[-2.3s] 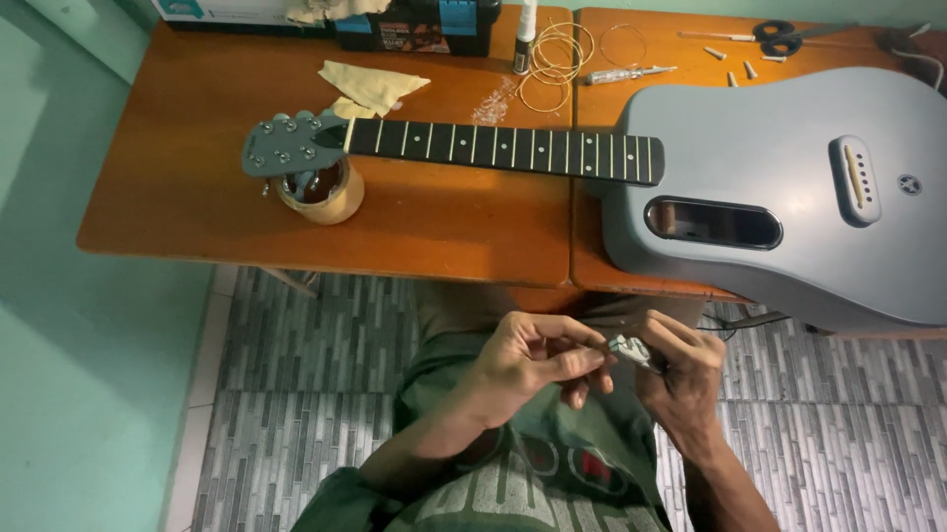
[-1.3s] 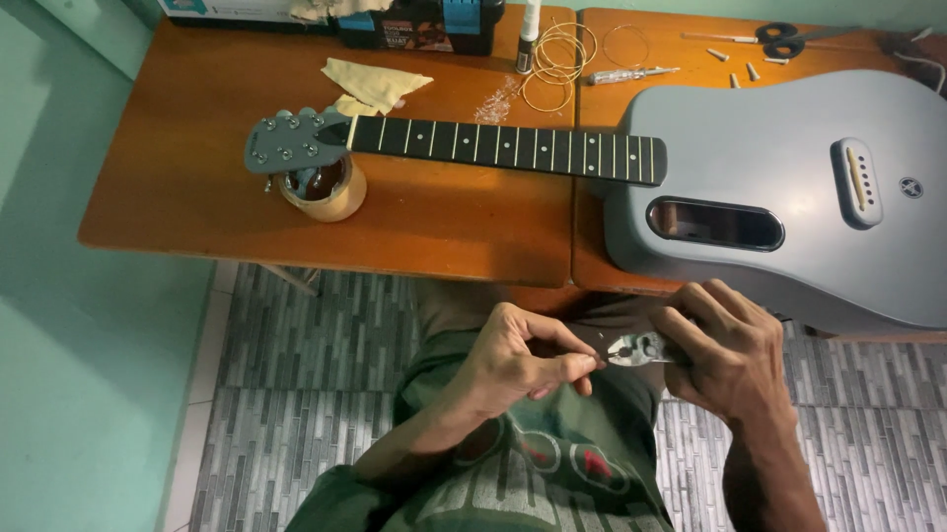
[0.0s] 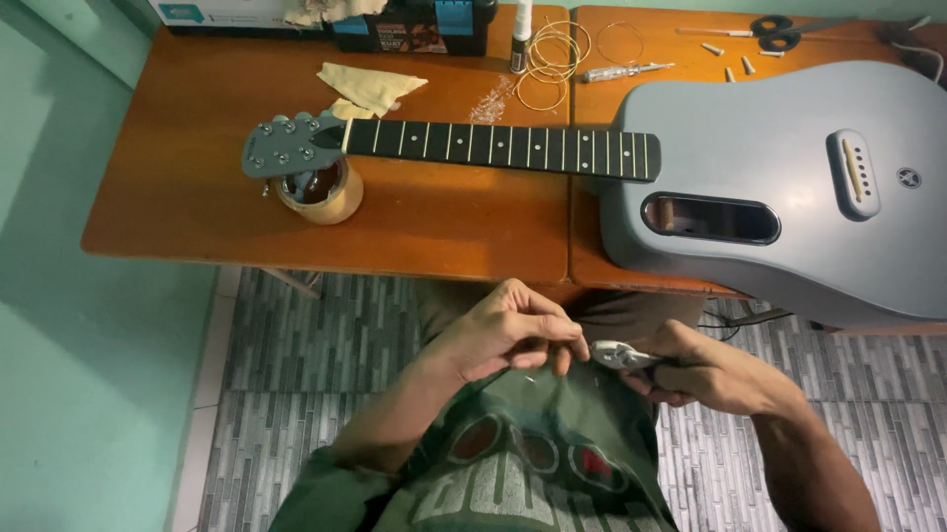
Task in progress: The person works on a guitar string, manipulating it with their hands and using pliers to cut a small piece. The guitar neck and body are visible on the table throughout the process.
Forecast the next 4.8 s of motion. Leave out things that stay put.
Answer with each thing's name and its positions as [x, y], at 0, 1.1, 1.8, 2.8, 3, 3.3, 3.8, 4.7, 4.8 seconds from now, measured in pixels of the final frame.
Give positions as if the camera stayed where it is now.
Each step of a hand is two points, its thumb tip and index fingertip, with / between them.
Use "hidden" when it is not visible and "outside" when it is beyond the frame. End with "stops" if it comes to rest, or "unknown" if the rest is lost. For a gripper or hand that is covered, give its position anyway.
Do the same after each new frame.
metal pliers: [629, 358] [617, 350] [607, 354] [617, 343] [613, 342] [616, 339] [610, 355] stops
thin curled guitar string: [555, 366] [533, 355] [533, 357] [545, 343] [546, 343] [546, 343] [524, 355] [550, 352] [553, 352]
left hand: [577, 330]/[584, 356] [567, 339]/[565, 353] [566, 340]/[567, 351] [554, 307]/[562, 314] [557, 308]/[565, 312] [564, 309]/[566, 311] [555, 336]/[552, 347] [547, 332]/[555, 338] [554, 333]/[559, 336]
right hand: [653, 380]/[647, 401] [652, 374]/[653, 397] [639, 375]/[621, 399] [642, 388]/[587, 372] [639, 386]/[585, 371] [641, 372]/[623, 388] [639, 364]/[635, 394] [652, 383]/[624, 380] [637, 374]/[609, 374]

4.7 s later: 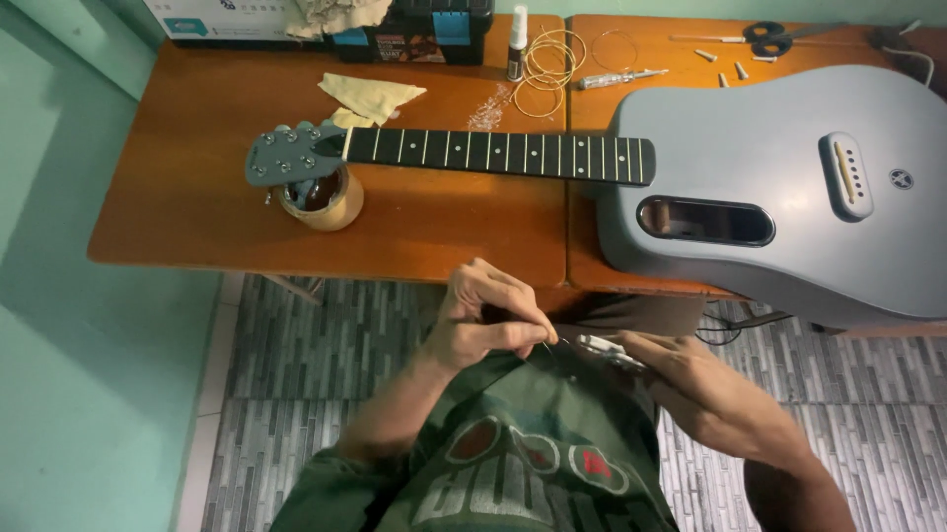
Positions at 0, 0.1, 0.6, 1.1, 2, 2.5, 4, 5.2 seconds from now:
thin curled guitar string: [547, 352] [550, 352] [550, 346] [551, 343] [553, 345] [560, 343] stops
left hand: [544, 332]/[552, 338] [551, 333]/[556, 336] [553, 319]/[558, 324] [548, 311]/[559, 319] [554, 318]/[560, 328] [551, 337]/[555, 348] [554, 332]/[548, 348] [552, 343]/[559, 338]
right hand: [650, 383]/[622, 381] [635, 374]/[608, 374] [619, 362]/[585, 330] [628, 352]/[592, 314] [626, 356]/[592, 329] [652, 362]/[645, 377] [654, 367]/[630, 354] [658, 350]/[629, 345]

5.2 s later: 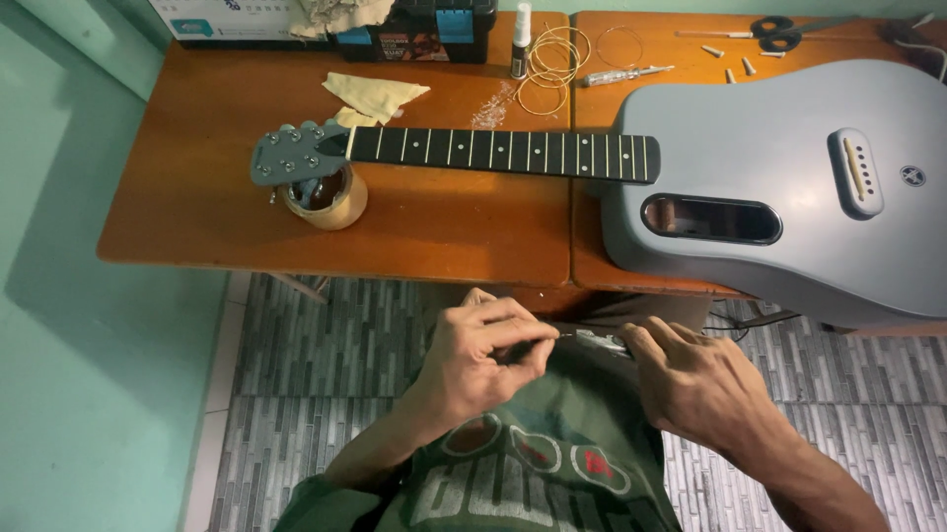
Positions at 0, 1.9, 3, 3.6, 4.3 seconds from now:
metal pliers: [608, 344] [692, 55] [660, 54] stops
thin curled guitar string: [562, 337] [538, 294] [530, 272] [597, 306] [612, 313]
left hand: [553, 342]/[559, 337] [514, 287]/[524, 272] [518, 230]/[531, 221] [597, 277]/[601, 255] [612, 299]/[608, 273]
right hand: [661, 349]/[632, 344] [697, 95]/[682, 82] outside [608, 280]/[615, 282] [654, 259]/[644, 268]

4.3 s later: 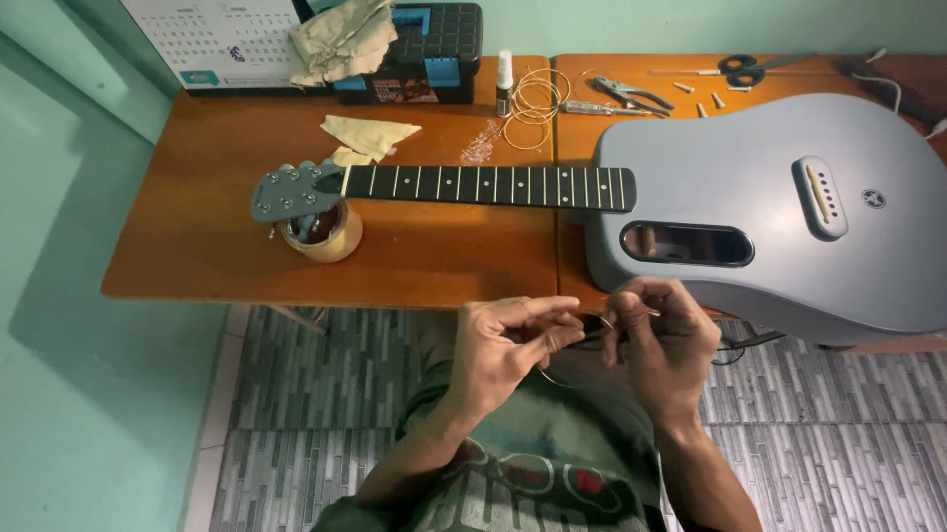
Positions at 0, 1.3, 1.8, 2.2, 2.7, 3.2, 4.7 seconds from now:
thin curled guitar string: [586, 343] [599, 327] [589, 334] [571, 329] [588, 342] [575, 316] [585, 335]
left hand: [584, 329]/[580, 305] [577, 340]/[575, 310] [572, 333]/[570, 300] [551, 310]/[562, 294] [567, 343]/[573, 353] [570, 317]/[575, 316] [564, 310]/[574, 333]
right hand: [624, 291]/[615, 298] [608, 298]/[619, 301] [629, 303]/[590, 302] [623, 313]/[588, 298] [611, 309]/[606, 284] [623, 310]/[587, 286] [602, 354]/[651, 260]

